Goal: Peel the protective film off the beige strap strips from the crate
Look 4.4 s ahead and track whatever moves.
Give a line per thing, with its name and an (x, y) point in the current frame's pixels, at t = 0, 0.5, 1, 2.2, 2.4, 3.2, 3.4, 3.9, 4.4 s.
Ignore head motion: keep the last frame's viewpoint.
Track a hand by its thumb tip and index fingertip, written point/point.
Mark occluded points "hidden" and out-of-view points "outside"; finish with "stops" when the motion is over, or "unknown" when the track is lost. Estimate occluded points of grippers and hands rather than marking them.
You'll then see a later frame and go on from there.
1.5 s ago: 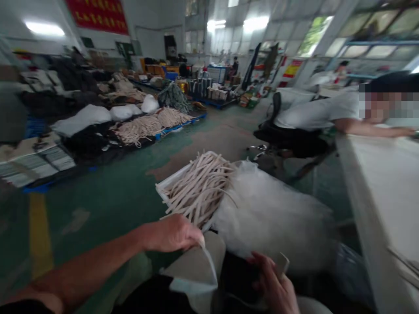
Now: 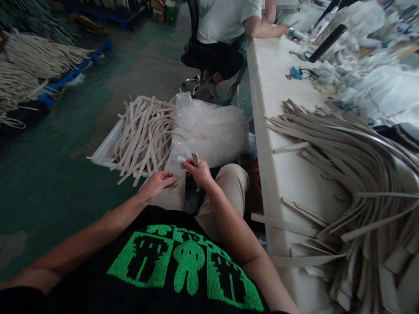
beige strap strip: (195, 161) (193, 161) (195, 162) (172, 174) (165, 170) (150, 165) (157, 168) (165, 167) (161, 169)
translucent protective film: (177, 166) (176, 174) (177, 173) (161, 169) (154, 176) (151, 173) (156, 177) (161, 172) (152, 172)
left hand: (179, 180)/(175, 181) (178, 187)/(172, 191) (180, 186)/(175, 188) (163, 164)/(161, 169) (155, 164)/(156, 168) (160, 168)/(161, 172) (160, 167)/(159, 170) (161, 169)/(160, 173) (160, 168)/(156, 169)
right hand: (180, 164)/(182, 169) (180, 164)/(182, 169) (182, 162)/(183, 168) (163, 183)/(164, 188) (166, 176)/(171, 183) unknown

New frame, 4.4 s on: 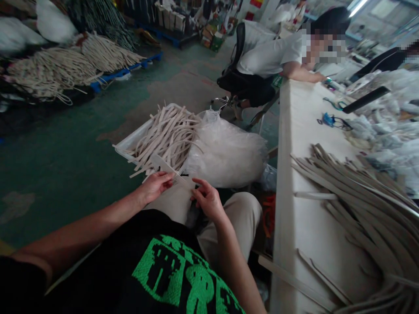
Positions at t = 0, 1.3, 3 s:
beige strap strip: (179, 179) (177, 182) (170, 205)
left hand: (179, 177)/(175, 177) (190, 195)/(187, 193) unknown
right hand: (190, 189)/(189, 180) (189, 195)/(185, 186) (207, 179)/(197, 181)

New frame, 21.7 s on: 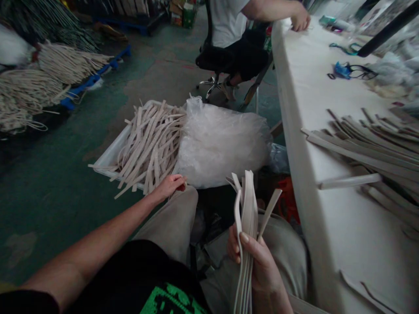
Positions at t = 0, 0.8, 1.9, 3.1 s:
bundle of beige strap strips: (247, 249) (240, 246) (197, 244) (207, 236)
translucent protective film: hidden hidden (168, 215) (170, 224)
left hand: (189, 180)/(183, 189) (189, 177)/(187, 177) (182, 202)/(170, 199) (170, 235)/(167, 231)
right hand: (240, 234)/(235, 246) (231, 233)/(225, 242) (184, 217)/(184, 208) (195, 202)/(194, 201)

